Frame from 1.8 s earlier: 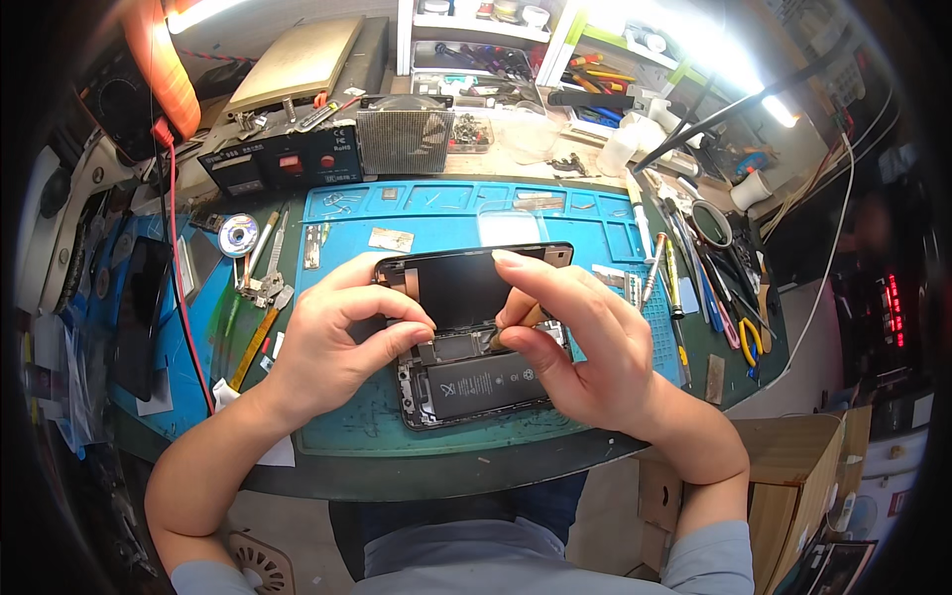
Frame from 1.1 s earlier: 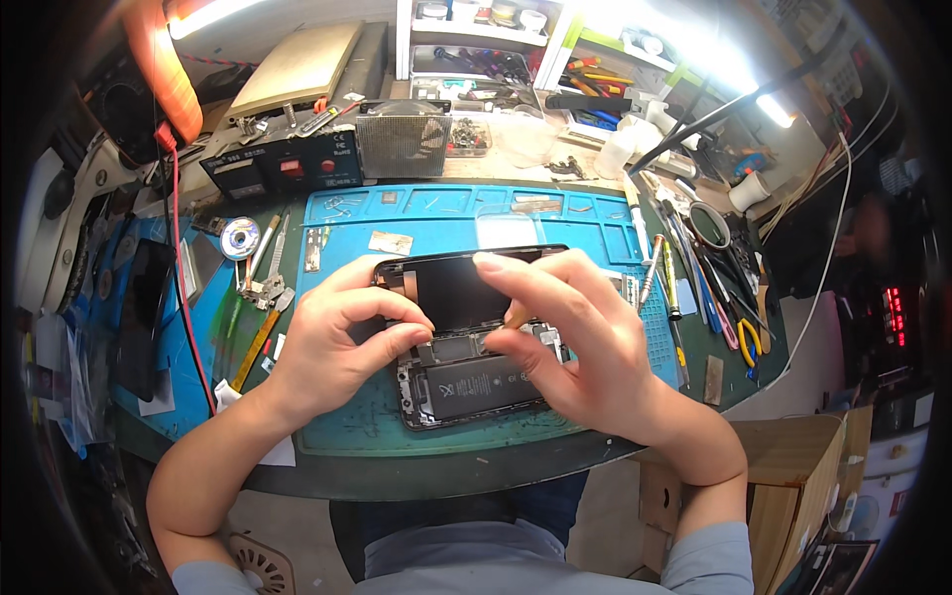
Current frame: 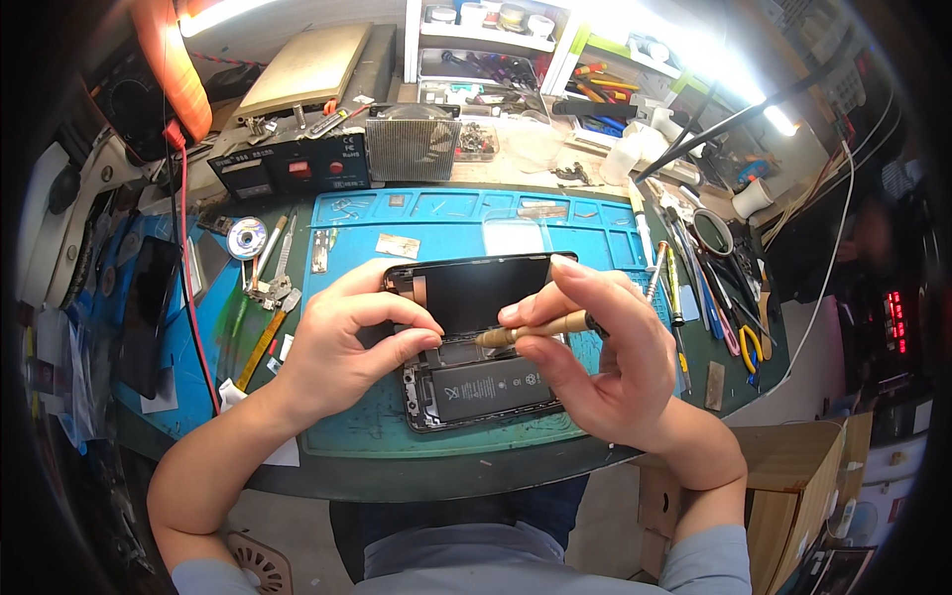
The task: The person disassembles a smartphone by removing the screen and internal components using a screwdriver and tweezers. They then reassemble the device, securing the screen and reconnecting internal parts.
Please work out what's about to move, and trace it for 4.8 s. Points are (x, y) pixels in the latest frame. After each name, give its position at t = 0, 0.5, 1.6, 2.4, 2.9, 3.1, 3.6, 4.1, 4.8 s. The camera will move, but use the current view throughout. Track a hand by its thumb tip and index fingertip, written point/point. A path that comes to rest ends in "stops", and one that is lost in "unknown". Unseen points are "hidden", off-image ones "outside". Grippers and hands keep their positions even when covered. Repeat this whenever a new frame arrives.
black smartphone screen: (479, 292) (475, 290) (477, 336) (476, 312) (480, 298) (480, 296) (461, 291) stops
gold screwdriver with black cap: (538, 329) (528, 317) (591, 326) (592, 299) (685, 261) (671, 274) (496, 324) (490, 320) (487, 323)
left hand: (432, 344)/(431, 332) (433, 345)/(433, 330) (509, 242)/(506, 231) (414, 229)/(463, 234) (399, 323)/(420, 284) (404, 317)/(426, 278) (412, 314)/(437, 271) (412, 312)/(441, 271) unknown
right hand: (519, 339)/(533, 266) (521, 327)/(545, 256) (551, 343)/(540, 323) (549, 307)/(541, 290) (699, 200)/(649, 208) (704, 206)/(643, 233) (468, 350)/(460, 265) (466, 342)/(466, 260) (466, 350)/(460, 271)

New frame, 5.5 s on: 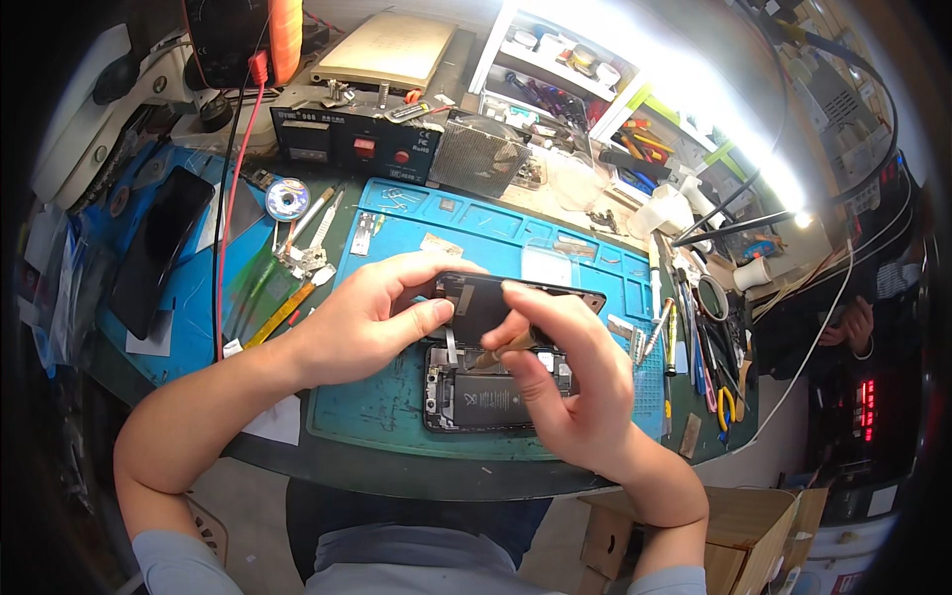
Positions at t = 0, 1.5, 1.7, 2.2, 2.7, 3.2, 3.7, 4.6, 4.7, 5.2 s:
gold screwdriver with black cap: (515, 344) (554, 339) (571, 330) (524, 325) (506, 335) (515, 326) (520, 321) (548, 317) (550, 315) (605, 288)
left hand: (449, 311)/(483, 280) (458, 357)/(464, 339) (459, 351)/(461, 337) (458, 332)/(457, 325) (454, 320)/(452, 318) (460, 333)/(459, 326) (454, 342)/(456, 329) (455, 348)/(464, 330) (455, 348)/(464, 330) (447, 339)/(451, 330)
right hand: (509, 357)/(501, 294) (538, 347)/(588, 274) (542, 341)/(597, 265) (508, 336)/(527, 262) (485, 350)/(492, 286) (501, 340)/(501, 270) (515, 329)/(508, 259) (534, 329)/(571, 240) (536, 326)/(585, 225) (605, 294)/(665, 205)

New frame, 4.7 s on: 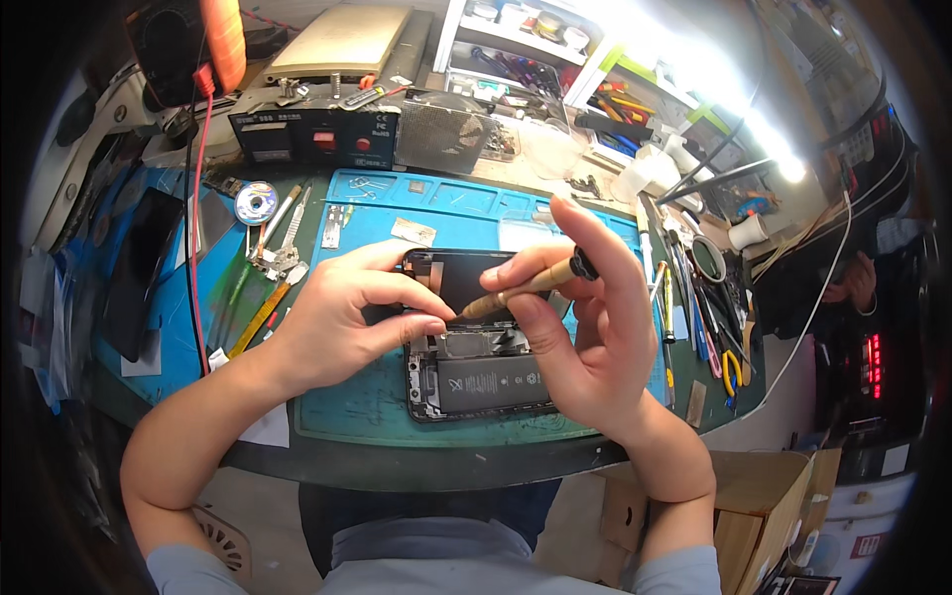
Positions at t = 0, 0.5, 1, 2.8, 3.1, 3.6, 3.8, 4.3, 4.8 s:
black smartphone screen: (470, 280) (488, 287) (471, 274) (504, 263) (501, 263) (503, 265) (495, 262) (494, 259) (468, 267)
gold screwdriver with black cap: (524, 289) (605, 270) (494, 308) (443, 322) (435, 327) (433, 327) (437, 336) (434, 339) (420, 337)
left hand: (436, 333)/(443, 313) (427, 324)/(431, 314) (433, 320)/(432, 310) (439, 312)/(441, 304) (434, 311)/(439, 302) (432, 310)/(439, 295) (436, 313)/(442, 297) stops
right hand: (512, 303)/(551, 188) (582, 261)/(639, 159) (482, 317)/(494, 221) (440, 339)/(436, 267) (449, 342)/(430, 281) (452, 337)/(421, 280) (450, 347)/(425, 282) (463, 338)/(431, 266) (450, 349)/(447, 249)

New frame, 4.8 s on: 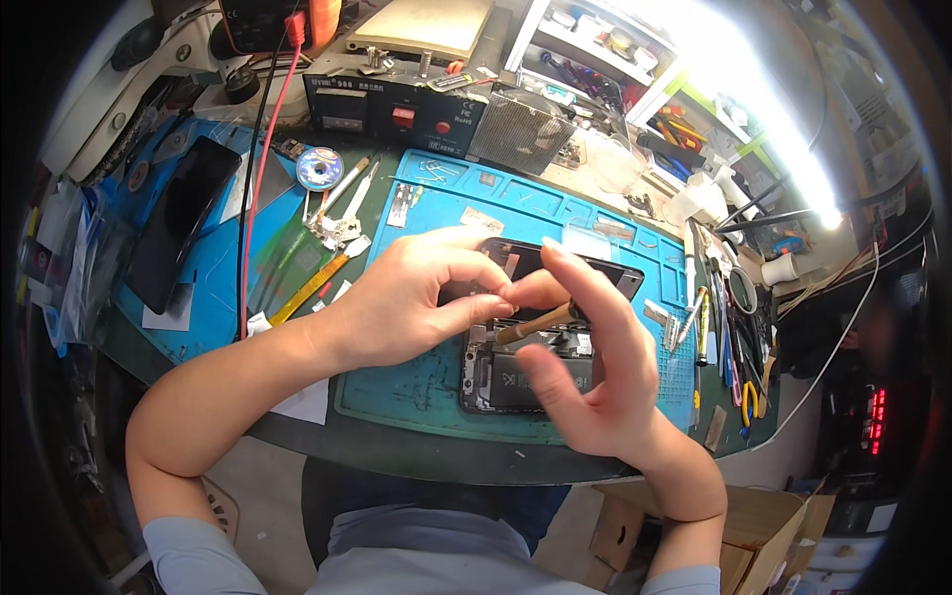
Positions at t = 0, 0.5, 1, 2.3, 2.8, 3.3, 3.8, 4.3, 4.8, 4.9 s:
black smartphone screen: (533, 265) (537, 270) (539, 278) (548, 284) (555, 287) (552, 287) (553, 286) (583, 265) (553, 261) (554, 261)
gold screwdriver with black cap: (535, 323) (551, 320) (661, 289) (705, 321) stops
silver screwdriver: (692, 317) (692, 317) (692, 317) (692, 317) (692, 317) (722, 307) (724, 289) (537, 294) hidden hidden
left hand: (497, 310)/(504, 297) (489, 312)/(495, 301) (489, 313)/(491, 302) (481, 314)/(484, 303) (493, 316)/(494, 305) (486, 315)/(487, 305) (491, 314)/(492, 306) (476, 311)/(479, 301) (460, 307)/(452, 297) (459, 309)/(453, 296)
right hand: (515, 343)/(536, 243) (533, 329)/(552, 240) (596, 294)/(652, 207) (699, 293)/(711, 280) (708, 292)/(714, 279) (712, 314)/(725, 300) (714, 297)/(718, 312) (543, 313)/(566, 225) (507, 310)/(522, 227) (506, 309)/(519, 228)

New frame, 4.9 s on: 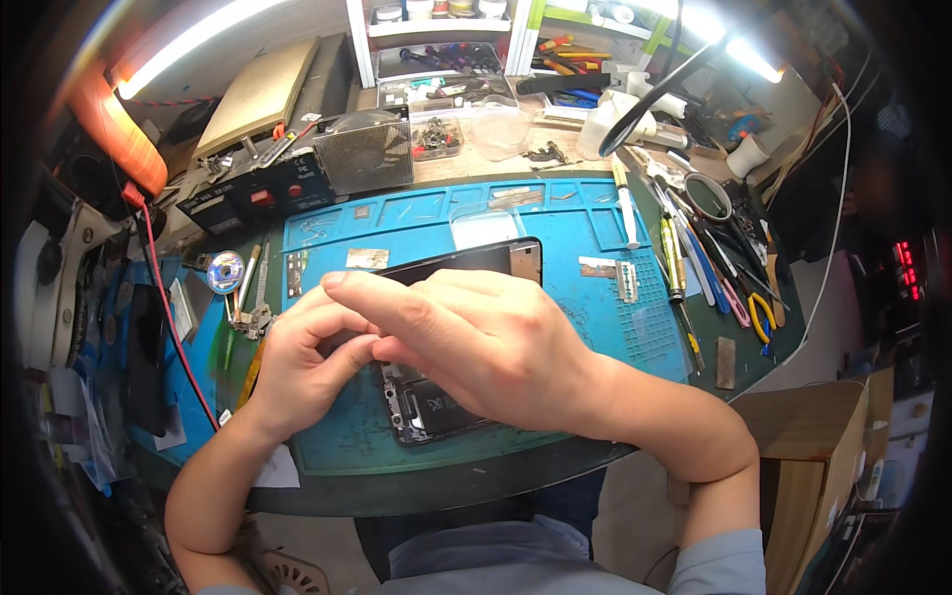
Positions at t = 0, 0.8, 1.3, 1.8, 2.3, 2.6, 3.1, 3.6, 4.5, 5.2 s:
black smartphone screen: (458, 262) (501, 255) (492, 256) (495, 259) (390, 296) (412, 298) (448, 295) (450, 330) (449, 332) (434, 301)
silver screwdriver: hidden hidden (388, 320) (405, 312) (428, 301) (442, 285) (553, 231) (576, 297) (568, 297) (692, 218)
left hand: (379, 348)/(371, 337) (377, 342)/(377, 320) (379, 341)/(379, 332) (381, 342)/(381, 335) (386, 345)/(389, 334) (388, 346)/(390, 334) (394, 352)/(393, 340) (360, 283)/(359, 275) (465, 215)/(469, 207) (354, 334)/(368, 301)
right hand: (388, 346)/(334, 278) (392, 345)/(324, 299) (401, 345)/(328, 279) (403, 337)/(331, 273) (424, 316)/(364, 224) (439, 290)/(414, 185) (528, 247)/(494, 185) (548, 305)/(532, 291) (538, 310)/(529, 298) (667, 231)/(668, 208)

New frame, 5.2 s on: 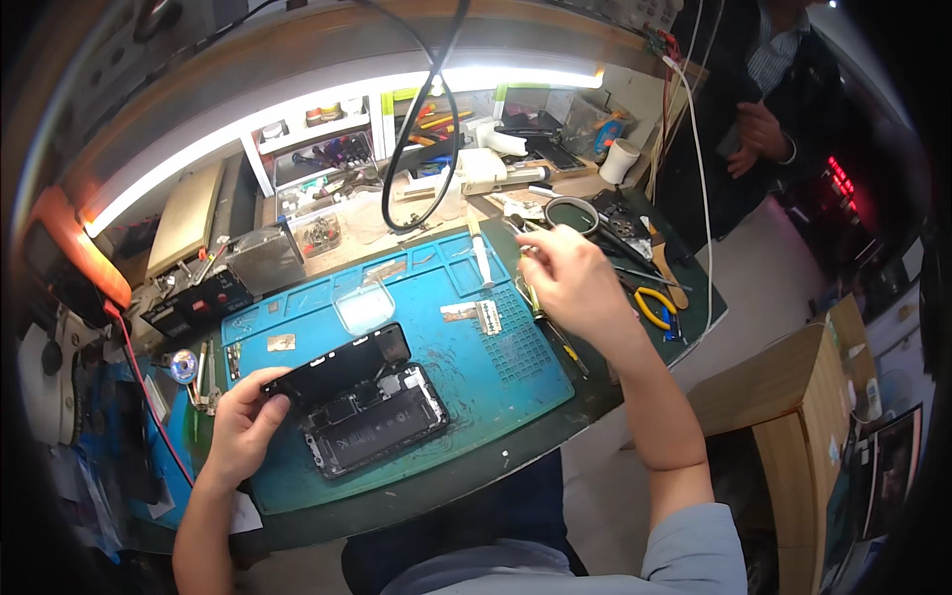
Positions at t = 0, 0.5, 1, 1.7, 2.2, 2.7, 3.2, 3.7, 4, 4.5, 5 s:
black smartphone screen: (339, 367) (353, 366) (350, 366) (344, 367) (343, 367) (342, 367) (343, 367) (349, 371) (352, 382) (348, 377) (347, 373)
silver screwdriver: (527, 245) (569, 321) (569, 321) (569, 321) (569, 321) (569, 321) (569, 321) (569, 321) hidden hidden hidden
metal tweezers with yellow grip: (567, 348) (572, 354) (551, 396) (404, 449) (402, 445) (400, 450) (403, 446) (404, 346) (407, 284) (383, 297) (402, 289)
small metal cover plate: hidden hidden hidden (384, 394) (384, 394) (384, 394) (387, 390) (382, 330) (380, 297) (384, 304) hidden
left hand: (283, 402)/(290, 375) (297, 400)/(307, 370) (301, 397)/(312, 367) (306, 400)/(317, 367) (303, 397)/(316, 366) (302, 397)/(315, 366) (303, 398)/(316, 366) (309, 407)/(321, 376) (317, 424)/(326, 392) (313, 411)/(326, 382) (309, 407)/(324, 377)
right hand: (520, 262)/(520, 241) (588, 357)/(603, 357) (560, 376)/(563, 369) (435, 432)/(420, 421) (434, 431)/(413, 419) (431, 432)/(413, 421) (434, 429)/(411, 417) (470, 413)/(458, 394) (414, 277)/(413, 278) (417, 263)/(385, 287) (448, 248)/(412, 273)

